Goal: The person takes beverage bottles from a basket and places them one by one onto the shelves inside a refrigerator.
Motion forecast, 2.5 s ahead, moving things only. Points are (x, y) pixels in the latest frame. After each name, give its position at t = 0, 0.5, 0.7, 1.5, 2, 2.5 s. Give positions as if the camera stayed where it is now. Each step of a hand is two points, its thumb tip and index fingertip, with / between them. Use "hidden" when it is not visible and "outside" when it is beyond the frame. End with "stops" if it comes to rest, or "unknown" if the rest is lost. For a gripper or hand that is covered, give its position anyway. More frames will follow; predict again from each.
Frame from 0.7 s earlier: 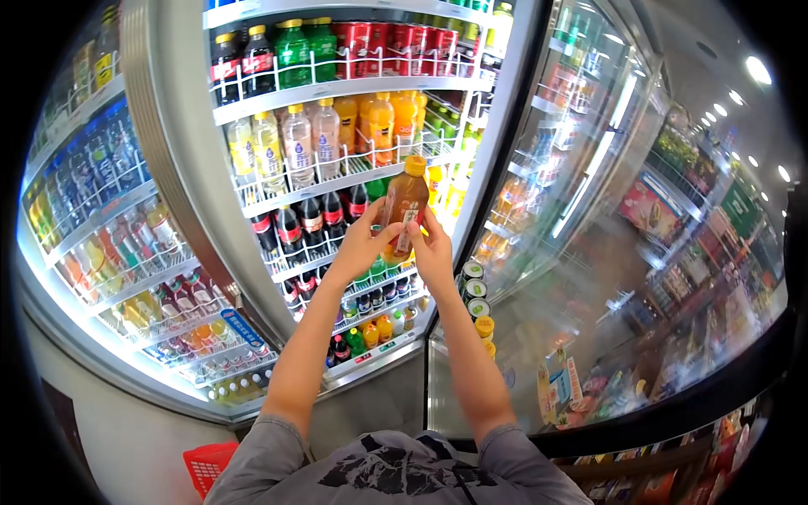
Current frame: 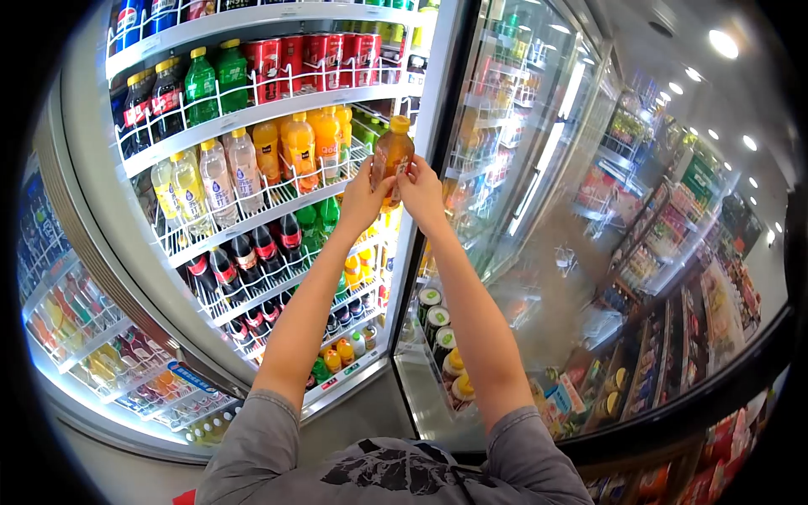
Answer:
amber tea bottle with yellow cap: (391, 162) (404, 124) (392, 113) (375, 119) (375, 124) (342, 117)
left hand: (392, 179)/(375, 155) (398, 141)/(381, 122) (387, 133)/(377, 113) (372, 139)/(367, 135) (368, 158)/(365, 136) (228, 171)/(224, 156)
right hand: (402, 174)/(407, 157) (412, 142)/(414, 119) (398, 130)/(404, 112) (372, 131)/(384, 125) (376, 141)/(390, 136) (260, 160)/(256, 165)

